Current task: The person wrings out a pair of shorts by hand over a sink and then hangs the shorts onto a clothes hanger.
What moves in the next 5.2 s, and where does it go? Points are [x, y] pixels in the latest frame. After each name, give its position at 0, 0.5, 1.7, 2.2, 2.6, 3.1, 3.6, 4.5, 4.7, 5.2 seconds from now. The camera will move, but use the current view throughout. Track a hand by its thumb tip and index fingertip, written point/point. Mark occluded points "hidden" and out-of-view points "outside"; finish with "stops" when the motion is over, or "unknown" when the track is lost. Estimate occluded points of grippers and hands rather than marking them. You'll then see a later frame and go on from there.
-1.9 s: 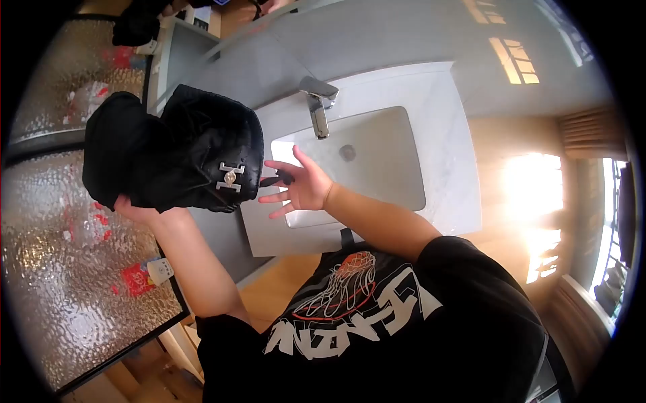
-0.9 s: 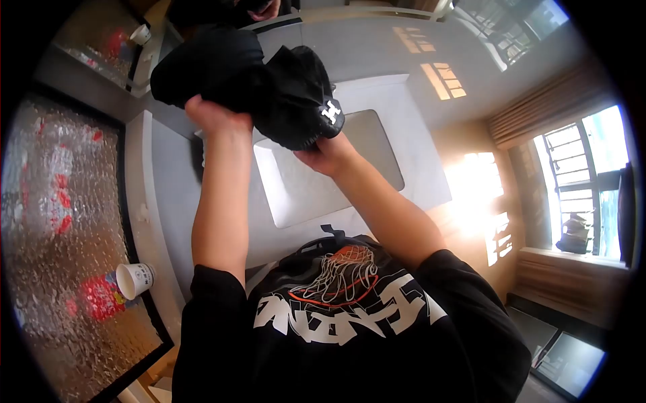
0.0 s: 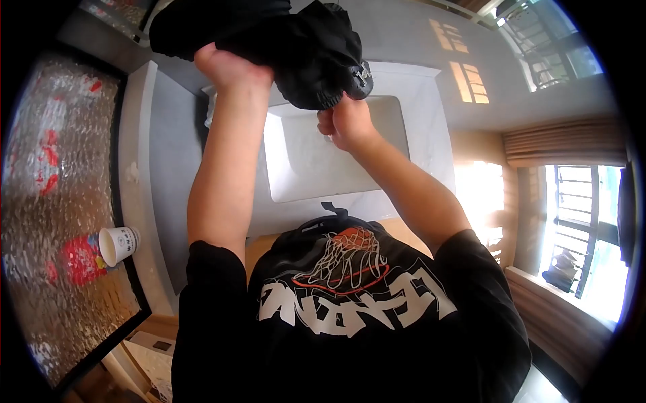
black shorts: [273, 45] [285, 46] [301, 59] [291, 56] [361, 22] [417, 38] [575, 72] [379, 58] [378, 68] [343, 82]
right hand: [327, 79]/[334, 99] [332, 75]/[332, 92] [354, 80]/[345, 93] [386, 101]/[381, 108] [370, 73]/outside [471, 178]/[450, 112] [547, 138]/[301, 0] [419, 0]/outside [375, 4]/outside [340, 39]/[337, 29]

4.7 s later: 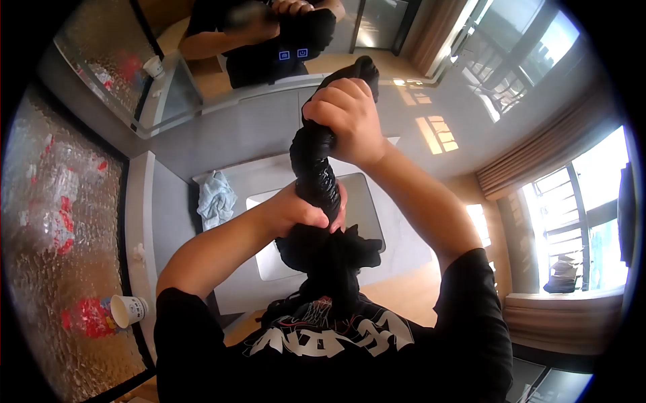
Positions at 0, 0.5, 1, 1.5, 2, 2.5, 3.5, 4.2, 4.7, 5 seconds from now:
black shorts: [317, 181] [303, 183] [303, 202] [323, 241] [332, 229] [316, 206] [360, 185] [329, 211] [269, 239] [234, 238]
left hand: [322, 226]/[340, 208] [308, 208]/[320, 199] [295, 221]/[301, 200] [305, 218]/[315, 204] [299, 209]/[321, 194] [287, 232]/[303, 208] [358, 204]/[371, 191] [323, 226]/[338, 200] [244, 281]/[255, 246] [223, 260]/[227, 227]
right hand: [314, 122]/[311, 116] [299, 142]/[295, 135] [316, 225]/[316, 185] [339, 228]/[279, 235] [356, 288]/[334, 270] [360, 199]/[348, 192] [359, 151]/[358, 148] [312, 150]/[300, 145] [295, 188]/[267, 214] [283, 230]/[264, 249]

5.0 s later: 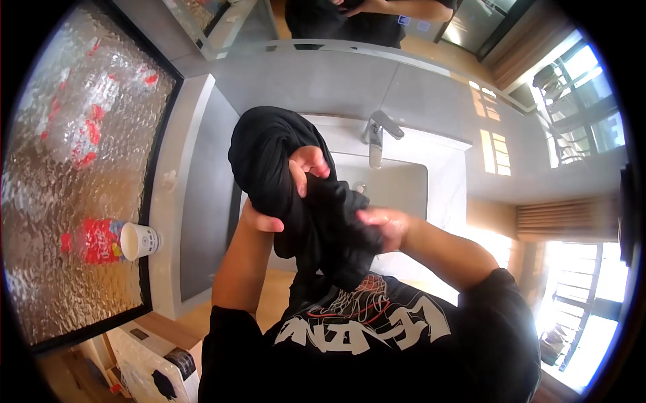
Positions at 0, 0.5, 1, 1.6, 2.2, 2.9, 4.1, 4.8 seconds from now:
black shorts: [298, 201] [305, 183] [301, 164] [268, 175] [274, 171] [287, 157] [271, 160] [280, 149]
left hand: [282, 227]/[298, 189] [290, 207]/[307, 170] [326, 166]/[311, 150] [291, 159]/[278, 157] [256, 184]/[269, 138] [309, 177]/[309, 159] [261, 182]/[264, 168] [255, 173]/[268, 147]
right hand: [356, 209]/[321, 220] [359, 175]/[314, 195] [321, 210]/[325, 186] [303, 191]/[307, 176] [333, 182]/[303, 174] [302, 213]/[293, 203] [279, 213]/[294, 198] [320, 154]/[282, 175]

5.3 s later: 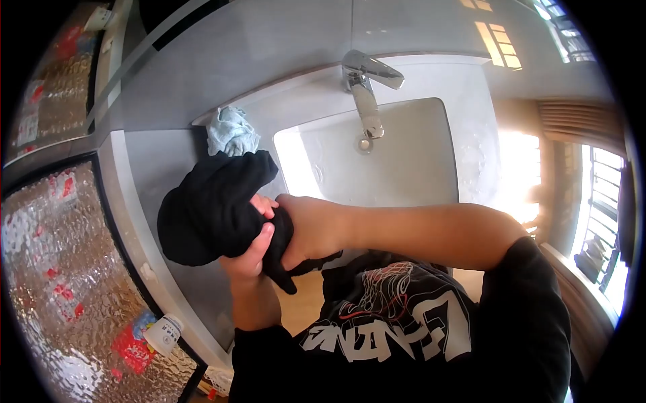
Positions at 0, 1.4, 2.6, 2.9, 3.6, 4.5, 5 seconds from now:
black shorts: [227, 210] [264, 202] [253, 232] [252, 238] [233, 243] [237, 303] [229, 321]
left hand: [268, 232]/[251, 201] [283, 205]/[251, 200] [251, 272]/[251, 247] [223, 291]/[227, 268] [259, 257]/[259, 232] [234, 339]/[226, 306] [237, 362]/[224, 330]
right hand: [288, 269]/[279, 221] [309, 239]/[309, 207] [287, 288]/[292, 247] [294, 314]/[290, 249] [283, 297]/[284, 228] [369, 166]/[366, 154] [372, 165]/[371, 159]

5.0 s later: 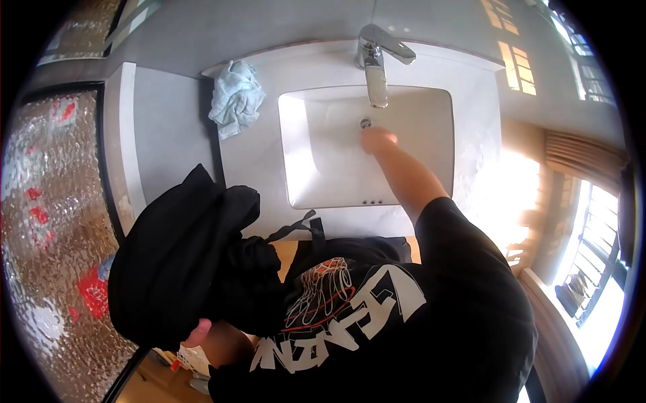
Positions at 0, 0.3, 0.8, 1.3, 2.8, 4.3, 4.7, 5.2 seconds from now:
black shorts: [197, 264] [206, 258] [381, 264] [585, 299] [608, 277] hidden [532, 402] [549, 382]
left hand: [196, 312]/[190, 272] [202, 304]/[196, 258] [329, 305]/[377, 212] [584, 299]/[596, 275] [615, 257]/[608, 274] unknown
right hand: [371, 145]/[371, 140] [369, 150]/[375, 133] [462, 297]/[452, 204] [592, 308]/[600, 289] unknown

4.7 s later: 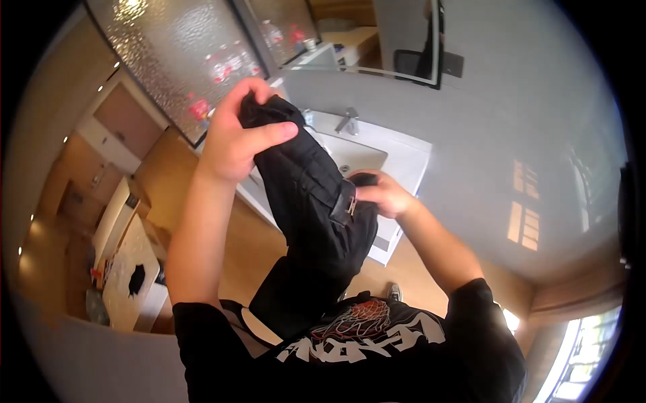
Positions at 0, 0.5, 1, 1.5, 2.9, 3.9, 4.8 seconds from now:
black shorts: [318, 201] [334, 152] [325, 121] [300, 114] [270, 124] [302, 133] [303, 133]
left hand: [288, 130]/[261, 107] [226, 141]/[226, 129] [253, 123]/[256, 112] [301, 117]/[301, 109] [263, 107]/[266, 101] [306, 132]/[309, 132] [305, 140]/[308, 136]
right hand: [358, 190]/[345, 183] [394, 91]/[393, 88] [380, 71]/[376, 76] [305, 110]/[309, 108] [310, 112]/[288, 117] [318, 125]/[314, 117] [307, 127]/[315, 114]

